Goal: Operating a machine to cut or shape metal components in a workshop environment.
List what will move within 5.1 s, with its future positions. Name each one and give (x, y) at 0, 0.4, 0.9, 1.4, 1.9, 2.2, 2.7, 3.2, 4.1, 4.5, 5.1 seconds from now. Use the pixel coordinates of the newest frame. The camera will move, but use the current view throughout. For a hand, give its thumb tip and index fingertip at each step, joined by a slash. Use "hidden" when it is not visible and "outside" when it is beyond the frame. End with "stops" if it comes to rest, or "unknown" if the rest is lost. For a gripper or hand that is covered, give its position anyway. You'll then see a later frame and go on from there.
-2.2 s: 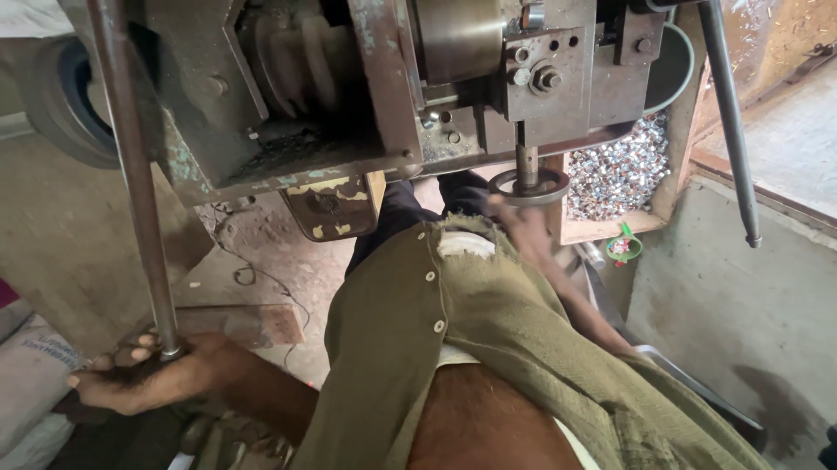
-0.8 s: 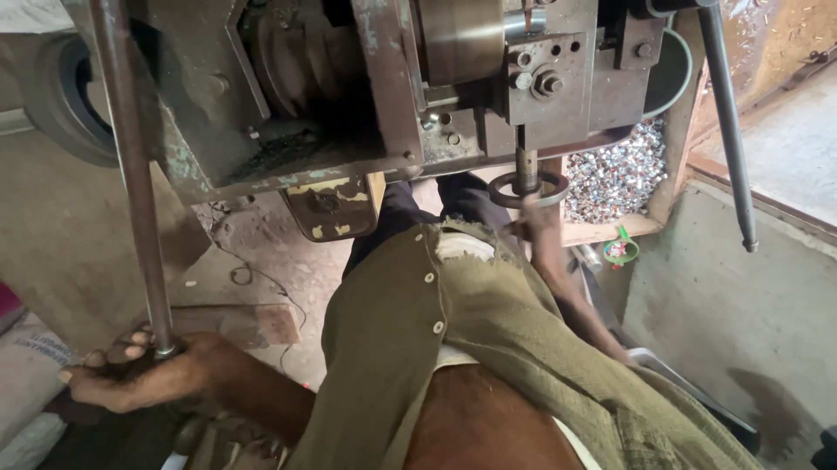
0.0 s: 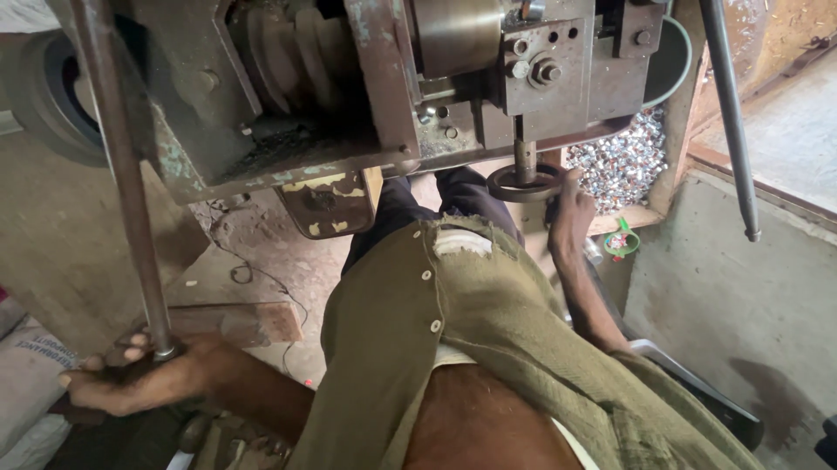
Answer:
left hand: (120, 359)/(66, 376) (98, 388)/(81, 357) (137, 335)/(87, 370) (115, 373)/(58, 382) (104, 384)/(66, 373) (86, 397)/(81, 364) (92, 400)/(98, 358) (136, 343)/(84, 379) (114, 364)/(68, 374) (66, 388)/(105, 367) (124, 369)/(79, 370)
right hand: (580, 172)/(546, 187) (541, 190)/(535, 185) (507, 190)/(500, 186) (501, 199)/(504, 188) (589, 180)/(550, 180) (598, 178)/(554, 203) (516, 183)/(517, 182) (502, 203)/(498, 199) (519, 202)/(512, 201) (593, 180)/(554, 190) (525, 186)/(513, 198)

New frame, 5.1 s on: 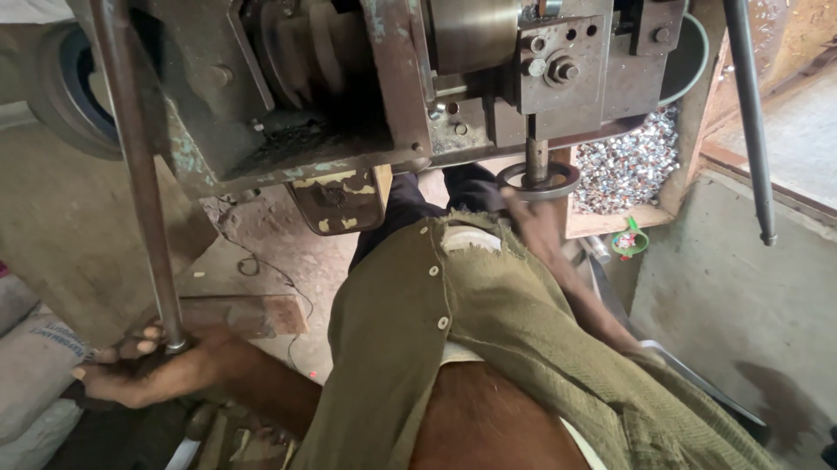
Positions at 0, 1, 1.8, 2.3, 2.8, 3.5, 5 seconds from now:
left hand: (129, 363)/(85, 364) (142, 326)/(82, 372) (80, 397)/(79, 358) (74, 392)/(113, 363) (125, 343)/(77, 375) (128, 346)/(75, 367) (120, 361)/(78, 365)
right hand: (530, 181)/(518, 193) (520, 204)/(515, 184) (595, 175)/(552, 174) (595, 174)/(549, 184) (551, 191)/(541, 197) (519, 197)/(524, 170) (516, 184)/(516, 186)

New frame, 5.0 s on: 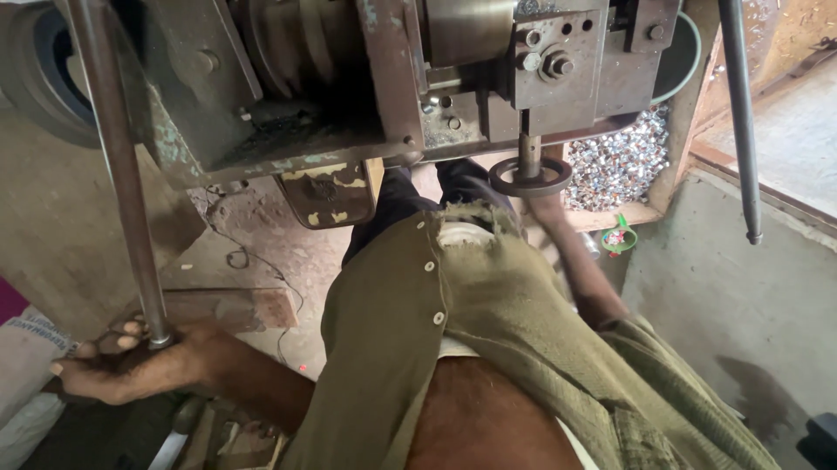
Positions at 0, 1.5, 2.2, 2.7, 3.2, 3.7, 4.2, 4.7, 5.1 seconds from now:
left hand: (107, 357)/(64, 361) (65, 375)/(87, 355) (68, 381)/(102, 353) (146, 342)/(84, 378) (124, 328)/(68, 365) (124, 324)/(66, 367) (66, 386)/(96, 355) (116, 331)/(58, 366) (138, 352)/(85, 369)
right hand: (511, 183)/(511, 184) (594, 174)/(551, 182) (506, 180)/(504, 187) (512, 192)/(504, 188) (532, 196)/(529, 173) (574, 177)/(542, 180) (604, 174)/(553, 190) (513, 185)/(511, 182) (504, 192)/(500, 189)

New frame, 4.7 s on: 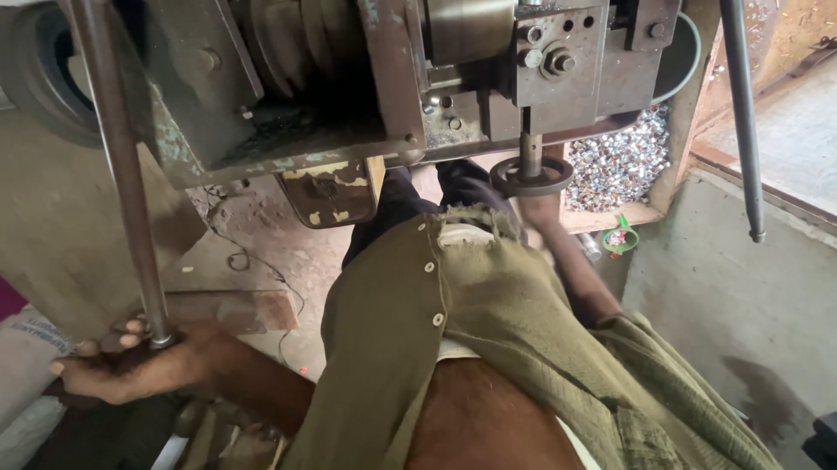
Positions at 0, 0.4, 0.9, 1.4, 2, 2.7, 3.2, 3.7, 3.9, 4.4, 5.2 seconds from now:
left hand: (116, 333)/(58, 368) (138, 354)/(85, 371) (127, 325)/(61, 371) (127, 325)/(65, 366) (88, 385)/(86, 354) (129, 333)/(73, 371) (132, 326)/(68, 372) (108, 369)/(62, 369) (116, 345)/(53, 378) (73, 398)/(107, 357) (142, 333)/(85, 373)
right hand: (513, 184)/(511, 180) (504, 191)/(500, 188) (525, 200)/(520, 185) (560, 177)/(530, 179) (600, 170)/(554, 185) (546, 190)/(535, 189) (493, 194)/(500, 185) (508, 200)/(504, 189) (571, 177)/(541, 178) (602, 170)/(556, 192) (505, 195)/(497, 183)

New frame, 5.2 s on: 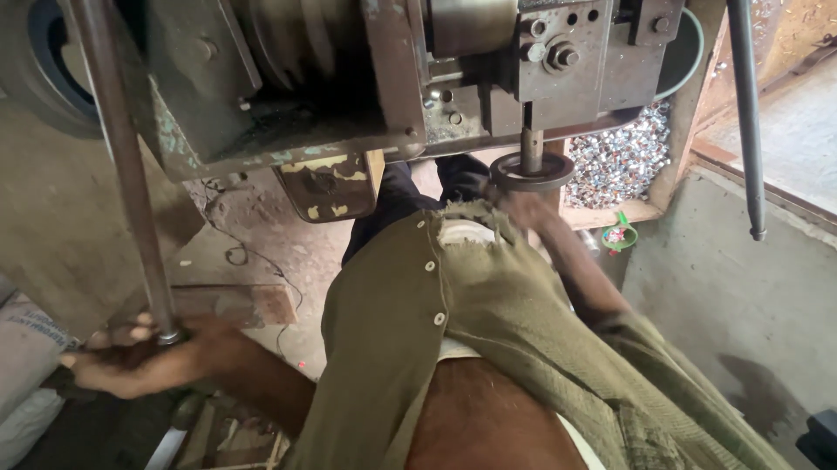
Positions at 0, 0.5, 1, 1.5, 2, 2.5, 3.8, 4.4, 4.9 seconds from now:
left hand: (138, 325)/(80, 365) (135, 321)/(64, 367) (119, 322)/(59, 366) (59, 378)/(99, 354) (97, 376)/(79, 344) (136, 336)/(81, 362) (61, 381)/(96, 350) (70, 381)/(98, 349) (145, 330)/(87, 365)
right hand: (505, 193)/(497, 182) (531, 199)/(528, 181) (556, 178)/(533, 186) (602, 173)/(554, 181) (507, 187)/(503, 186) (512, 183)/(504, 179) (606, 175)/(559, 185) (516, 186)/(520, 177) (518, 180)/(511, 174)

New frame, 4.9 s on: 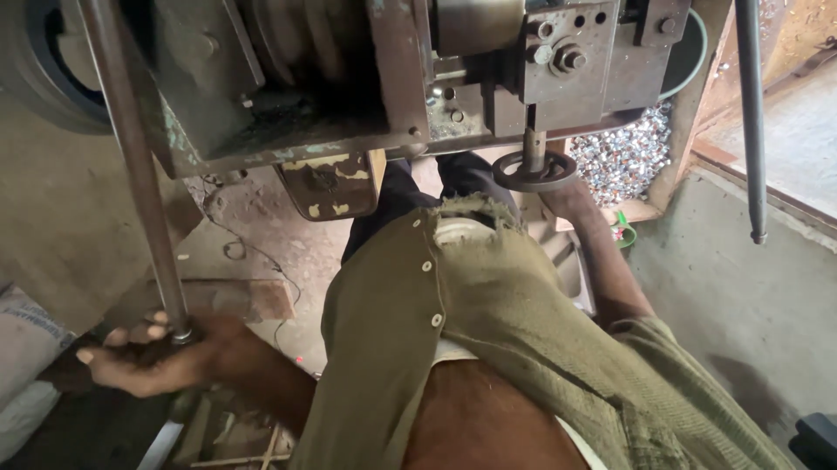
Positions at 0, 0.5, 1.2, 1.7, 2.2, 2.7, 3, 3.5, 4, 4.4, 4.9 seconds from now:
long steel lathe lever: (137, 159) (119, 160) (114, 160) (120, 158) (132, 160) (119, 157) (113, 155) (113, 158) (132, 154) (127, 157) (124, 157)
left hand: (141, 324)/(82, 359) (127, 322)/(63, 362) (66, 386)/(88, 344) (75, 383)/(85, 339) (137, 338)/(79, 354) (121, 316)/(57, 363) (106, 333)/(54, 356) (61, 387)/(107, 348) (133, 327)/(61, 358) (128, 324)/(61, 363) (105, 341)/(51, 349)
right hand: (519, 177)/(512, 171) (535, 181)/(529, 170) (601, 170)/(556, 172) (514, 183)/(511, 196) (503, 183)/(501, 180) (540, 191)/(532, 178) (507, 193)/(511, 180) (604, 173)/(559, 179) (533, 178)/(522, 185) (539, 194)/(529, 193) (507, 192)/(501, 176)

